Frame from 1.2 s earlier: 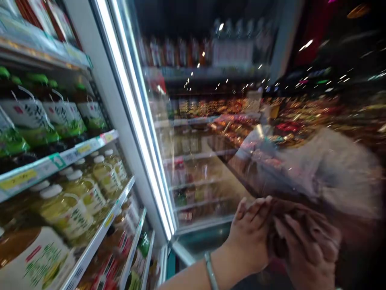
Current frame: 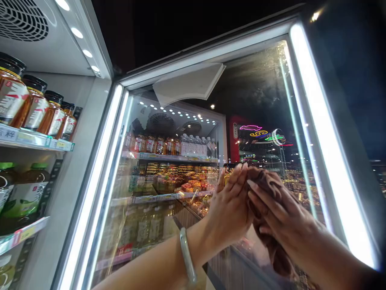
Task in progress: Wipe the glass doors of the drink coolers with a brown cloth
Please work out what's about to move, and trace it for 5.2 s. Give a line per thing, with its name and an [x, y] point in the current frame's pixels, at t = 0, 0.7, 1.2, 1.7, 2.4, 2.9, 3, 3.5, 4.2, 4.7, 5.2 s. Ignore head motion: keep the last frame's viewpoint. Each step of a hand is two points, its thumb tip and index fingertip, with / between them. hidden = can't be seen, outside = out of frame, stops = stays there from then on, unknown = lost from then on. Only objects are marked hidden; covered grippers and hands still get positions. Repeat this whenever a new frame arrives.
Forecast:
brown cloth: [268, 205] [245, 125] [281, 181] [312, 142] [355, 88] [321, 78] [326, 83] outside outside hidden hidden
white-framed glass cooler door: [208, 226] [208, 226] [208, 226] [208, 226] [208, 226] [208, 226] [208, 226] [208, 226] outside outside hidden
left hand: [252, 205]/[254, 179] [228, 140]/[230, 123] [272, 204]/[269, 176] [311, 109]/[315, 93] [314, 109]/[324, 83] [317, 85]/[314, 69] [325, 93]/[320, 75] outside/[381, 168] unknown
right hand: [263, 217]/[248, 196] [236, 140]/[230, 122] [281, 199]/[256, 180] unknown

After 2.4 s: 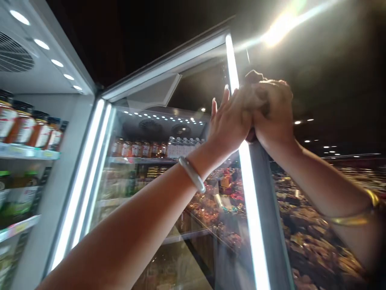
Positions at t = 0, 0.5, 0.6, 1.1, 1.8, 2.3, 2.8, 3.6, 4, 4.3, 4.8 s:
brown cloth: [258, 93] [249, 83] [250, 87] [291, 175] outside hidden hidden hidden hidden hidden hidden
white-framed glass cooler door: [172, 226] [172, 226] [172, 226] [172, 226] [176, 285] outside hidden hidden hidden hidden hidden
left hand: [237, 112]/[244, 88] [242, 90]/[243, 74] [246, 97]/[246, 80] [278, 202]/[270, 163] outside unknown
right hand: [250, 103]/[250, 91] [244, 83]/[245, 74] [247, 91]/[250, 80] [288, 192]/[288, 167] unknown

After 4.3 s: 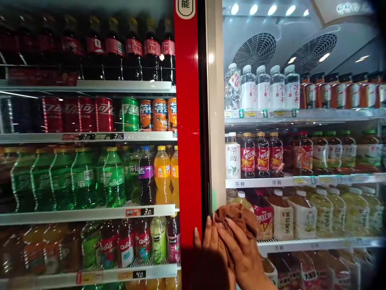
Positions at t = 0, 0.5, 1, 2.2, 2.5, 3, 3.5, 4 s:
brown cloth: [237, 222] [241, 208] [231, 154] [182, 131] [173, 64] [145, 43] [139, 34] [135, 43]
left hand: [224, 242]/[222, 221] [229, 238]/[225, 210] [225, 194]/[215, 162] [184, 163]/[172, 131] [151, 98]/[151, 71] [108, 61]/[108, 35] [103, 64]/[105, 39] [103, 63]/[106, 39]
right hand: [230, 241]/[220, 228] [233, 225]/[227, 212] [224, 175]/[215, 160] [182, 146]/[160, 132] [157, 88]/[147, 66] [123, 40]/[138, 41] [120, 64]/[133, 44] [120, 57]/[131, 48]

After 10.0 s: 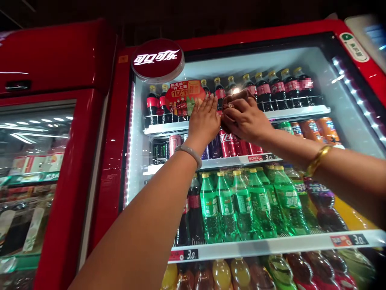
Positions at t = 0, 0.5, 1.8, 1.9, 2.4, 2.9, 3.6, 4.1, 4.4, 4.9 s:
brown cloth: [235, 106] [225, 101] [180, 107] [172, 111] [176, 113] [183, 121] [183, 141] [193, 138] [213, 143] [243, 144]
left hand: [218, 114]/[218, 98] [210, 117]/[206, 102] [156, 138]/[158, 121] [156, 139]/[157, 123] [154, 144]/[156, 127] [153, 150]/[154, 132] [153, 150]/[156, 131] [154, 149]/[155, 130] [167, 146]/[165, 125] [214, 148]/[212, 127]
right hand: [226, 119]/[222, 113] [214, 116]/[212, 109] [165, 117]/[169, 110] [156, 122]/[158, 114] [158, 126]/[155, 114] [164, 133]/[166, 127] [165, 152]/[167, 145] [174, 148]/[174, 141] [201, 158]/[198, 151] [231, 152]/[226, 147]

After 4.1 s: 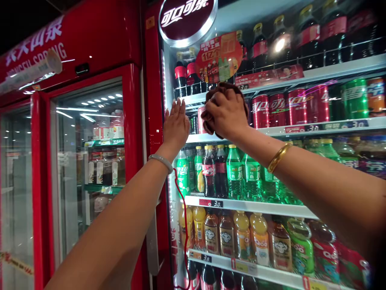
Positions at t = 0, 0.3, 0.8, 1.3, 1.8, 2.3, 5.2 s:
brown cloth: [223, 105] [245, 110] [281, 109] [290, 115] [291, 113] [292, 101] hidden
left hand: [185, 118]/[186, 99] [197, 115]/[195, 93] [245, 115]/[245, 91] [247, 116]/[249, 93] stops
right hand: [205, 116]/[204, 109] [231, 125]/[228, 119] [266, 118]/[260, 114] [275, 125]/[268, 119] [275, 125]/[268, 119] [276, 112]/[271, 107] unknown

